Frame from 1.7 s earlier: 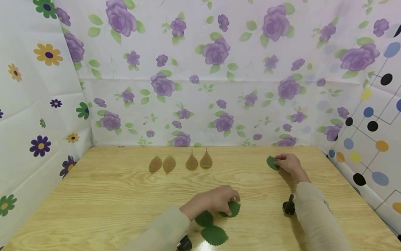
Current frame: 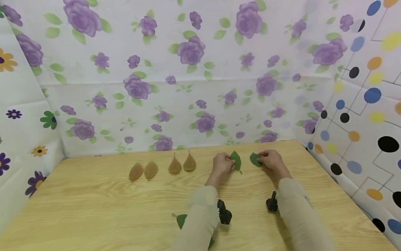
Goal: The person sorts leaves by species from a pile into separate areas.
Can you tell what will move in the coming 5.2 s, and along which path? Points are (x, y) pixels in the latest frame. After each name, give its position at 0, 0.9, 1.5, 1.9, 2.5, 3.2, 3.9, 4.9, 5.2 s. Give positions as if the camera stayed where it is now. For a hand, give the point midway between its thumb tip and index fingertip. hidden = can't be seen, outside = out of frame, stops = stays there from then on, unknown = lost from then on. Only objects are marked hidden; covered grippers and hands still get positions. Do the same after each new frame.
small green leaf: (236, 161) (244, 163) stops
broad serrated green leaf: (211, 243) (211, 243) (211, 243) (211, 243) (211, 243) (211, 243) (211, 243) (211, 243) (196, 241)
left hand: (230, 160) (236, 161) (237, 160) (240, 160) (229, 170) (190, 207) (178, 227) stops
right hand: (254, 156) (254, 156) (254, 156) (253, 156) (254, 156) (255, 155) (255, 154) (193, 230) (193, 242)

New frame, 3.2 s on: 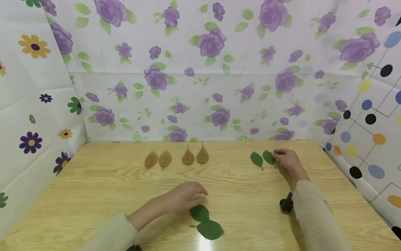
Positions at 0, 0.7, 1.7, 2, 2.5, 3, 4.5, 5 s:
broad serrated green leaf: (210, 229) (210, 229) (210, 229) (208, 230) (207, 233) (211, 230) (237, 161) (244, 156)
left hand: (203, 197) (190, 215) stops
right hand: (269, 152) (269, 151) (205, 219) (205, 230) (206, 231) (208, 228) (238, 155) (244, 152)

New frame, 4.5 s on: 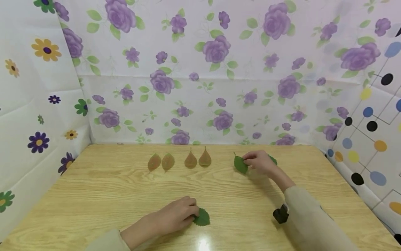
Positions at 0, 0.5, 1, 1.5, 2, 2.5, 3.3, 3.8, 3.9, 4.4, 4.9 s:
serrated green leaf: (201, 217) (201, 217) (201, 217) (202, 217) (200, 213) (203, 206) (221, 184) (234, 168) (236, 166) (234, 159) (235, 162)
left hand: (193, 216) (193, 216) (195, 215) (199, 212) (197, 210) (202, 205) (215, 182) (228, 169) (229, 168) (228, 160) (226, 163)

